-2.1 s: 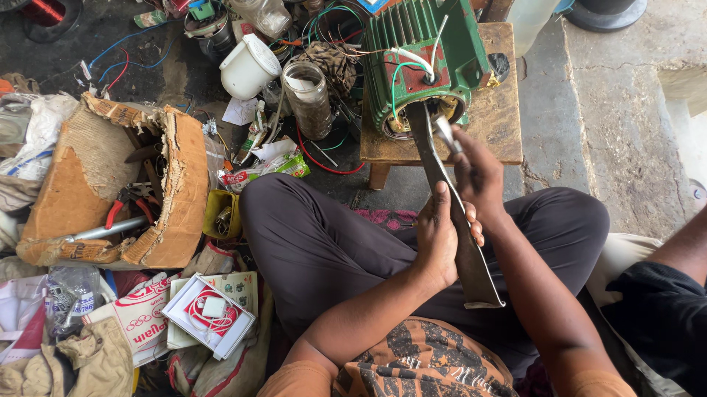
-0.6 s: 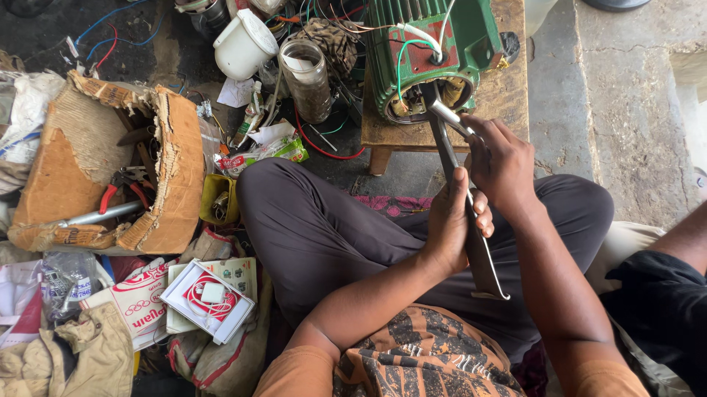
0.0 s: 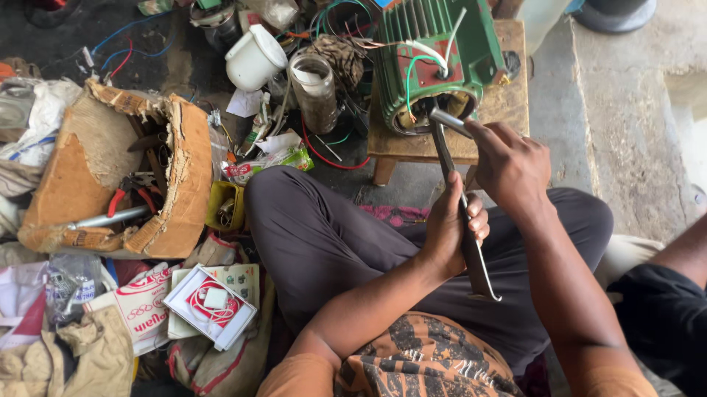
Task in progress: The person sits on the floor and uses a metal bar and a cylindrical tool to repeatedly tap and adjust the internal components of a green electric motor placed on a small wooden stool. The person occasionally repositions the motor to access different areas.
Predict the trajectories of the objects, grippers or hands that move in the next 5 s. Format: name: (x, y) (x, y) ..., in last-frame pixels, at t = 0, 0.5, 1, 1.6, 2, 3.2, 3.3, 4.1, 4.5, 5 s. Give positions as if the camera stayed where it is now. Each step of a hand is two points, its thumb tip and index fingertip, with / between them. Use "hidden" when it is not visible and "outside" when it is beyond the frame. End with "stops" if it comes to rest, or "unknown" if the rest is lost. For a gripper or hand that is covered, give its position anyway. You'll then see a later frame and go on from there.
long flat metal bar: (458, 201) (461, 187) (471, 210) (450, 207) (445, 225) (450, 203) (452, 207) (450, 202) stops
shiny steel cylindrical tool: (460, 127) (472, 116) (471, 147) (462, 161) (458, 183) (502, 131) (501, 128) (493, 131) stops
left hand: (451, 173)/(465, 188) (456, 158)/(471, 189) (468, 186)/(479, 193) (462, 201)/(460, 202) (453, 233)/(458, 236) (435, 184)/(456, 197) (437, 188)/(457, 201) (437, 182)/(456, 196) (435, 176)/(455, 191) (433, 176)/(455, 191)
right hand: (484, 142)/(470, 121) (494, 134)/(478, 109) (486, 160)/(480, 139) (465, 176)/(461, 153) (447, 198)/(453, 180) (508, 144)/(513, 122) (507, 143)/(511, 120) (497, 145)/(502, 123) stops

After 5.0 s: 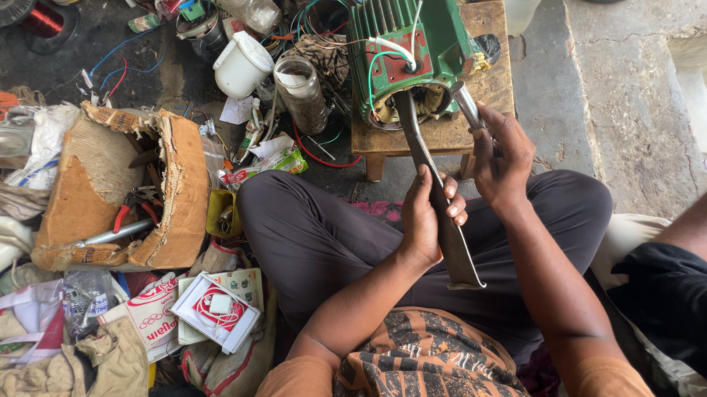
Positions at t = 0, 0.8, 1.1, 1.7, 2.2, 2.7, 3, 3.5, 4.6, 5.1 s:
shiny steel cylindrical tool: (472, 114) (470, 114) (470, 113) (470, 114) (472, 112) (457, 127) (435, 138) (436, 136) (439, 133) (446, 123)
left hand: (418, 167)/(441, 180) (420, 168)/(442, 181) (419, 168)/(441, 180) (419, 169)/(441, 181) (419, 168)/(442, 181) (419, 173)/(442, 185) (423, 180)/(445, 194) (422, 174)/(445, 189) stops
right hand: (480, 129)/(482, 106) (477, 129)/(478, 106) (478, 130)/(480, 107) (479, 128)/(480, 106) (479, 127)/(480, 105) (467, 139)/(465, 121) (446, 153)/(441, 129) (446, 151)/(441, 126) (451, 144)/(441, 122) (458, 139)/(453, 114)

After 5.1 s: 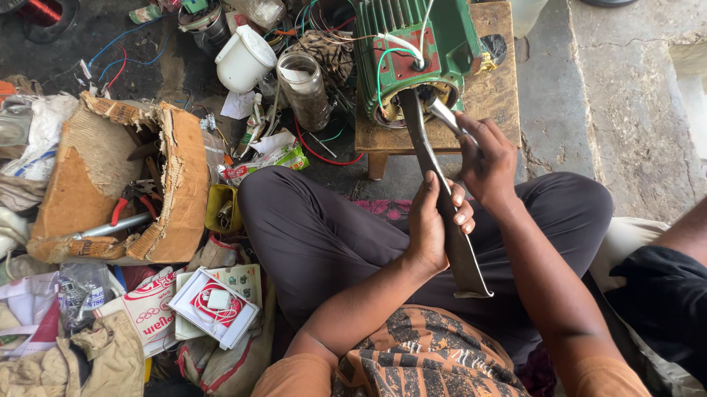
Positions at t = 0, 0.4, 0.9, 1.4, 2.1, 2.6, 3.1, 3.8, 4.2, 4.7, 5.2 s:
shiny steel cylindrical tool: (452, 122) (481, 112) (453, 128) (482, 110) (443, 128) (469, 115) (476, 113) (451, 126) (464, 119) (469, 118) (446, 124)
right hand: (463, 138)/(459, 114) (486, 124)/(488, 103) (462, 139)/(459, 117) (487, 124)/(491, 102) (452, 143)/(447, 119) (478, 132)/(475, 106) (480, 128)/(483, 103) (461, 143)/(458, 118) (474, 137)/(472, 112) (476, 135)/(476, 111) (459, 141)/(452, 115)

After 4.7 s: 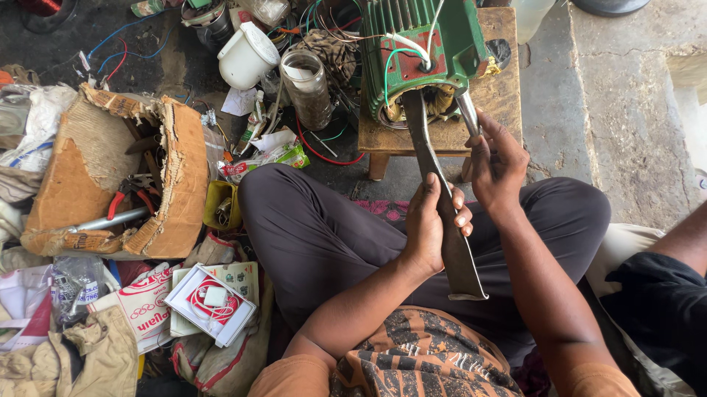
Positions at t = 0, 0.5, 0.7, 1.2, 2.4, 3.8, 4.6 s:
green electric motor: (421, 55) (421, 55) (421, 55) (421, 55) (421, 55) (426, 60) (409, 65)
long flat metal bar: (442, 195) (441, 193) (443, 192) (445, 193) (457, 227) (500, 259) (500, 255)
shiny steel cylindrical tool: (472, 120) (449, 126) (454, 126) (459, 124) (461, 179) (514, 226) (514, 219)
left hand: (427, 175)/(446, 190) (426, 174)/(446, 190) (433, 171)/(449, 186) (434, 174)/(451, 187) (451, 229)/(470, 232) (373, 38)/(375, 27) (429, 128)/(421, 109)
right hand: (478, 138)/(479, 113) (461, 144)/(455, 118) (465, 142)/(462, 118) (468, 142)/(466, 118) (446, 203)/(460, 170) (495, 252)/(493, 224) (491, 241)/(495, 210)

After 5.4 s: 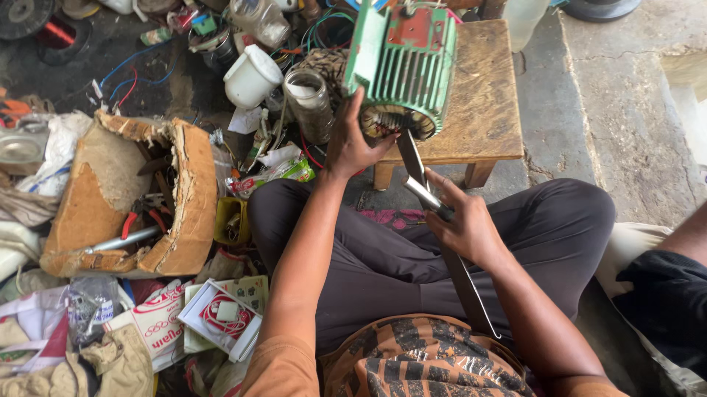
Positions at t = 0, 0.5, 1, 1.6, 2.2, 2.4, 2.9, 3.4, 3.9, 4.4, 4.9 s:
green electric motor: (402, 66) (407, 73) (399, 136) stops
long flat metal bar: (445, 237) (442, 221) (433, 210) (423, 188) (424, 176) (426, 184) (422, 188) (426, 183) (425, 189) (420, 195) (424, 200)
shiny steel cylindrical tool: (430, 200) (433, 176) (428, 164) (452, 167) (448, 142) (469, 125) (440, 148) (439, 141) (441, 146) (451, 131) (457, 146)
left hand: (396, 138)/(355, 92) (413, 139)/(374, 94) (430, 242)/(448, 236) (415, 188)/(435, 192) (420, 188)/(436, 194) (423, 186)/(437, 194) (416, 187)/(431, 194) (421, 188)/(435, 196) (421, 193)/(436, 202) (415, 205)/(431, 212) (419, 215)/(434, 222)
right hand: (430, 217)/(431, 168) (429, 196)/(437, 147) (421, 184)/(431, 137) (461, 186)/(457, 170) (464, 155)/(459, 138) (484, 139)/(480, 125) (456, 157)/(449, 142) (454, 153)/(447, 135) (457, 157)/(448, 141) (468, 148)/(461, 130) (473, 161)/(468, 143)

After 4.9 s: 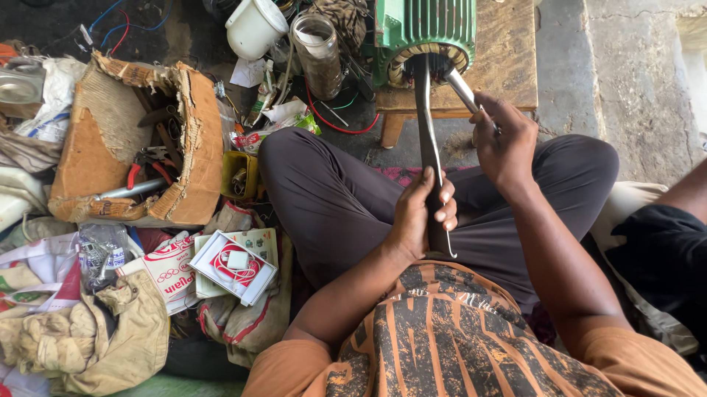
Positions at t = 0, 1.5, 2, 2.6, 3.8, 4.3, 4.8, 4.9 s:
shiny steel cylindrical tool: (467, 98) (495, 59) (448, 85) (475, 70) (447, 96) (482, 71) (464, 77) (445, 101)
left hand: (425, 170)/(440, 177) (428, 149)/(440, 161) (422, 155)/(435, 164) (431, 156)/(444, 167) (429, 167)/(443, 178) (435, 161)/(445, 174) (429, 178)/(443, 187) (429, 179)/(443, 188)
right hand: (482, 115)/(479, 95) (505, 76)/(503, 54) (475, 102)/(459, 93) (487, 83)/(483, 62) (463, 107)/(455, 86) (493, 88)/(493, 65) (480, 97)/(473, 88) (463, 112)/(456, 92)

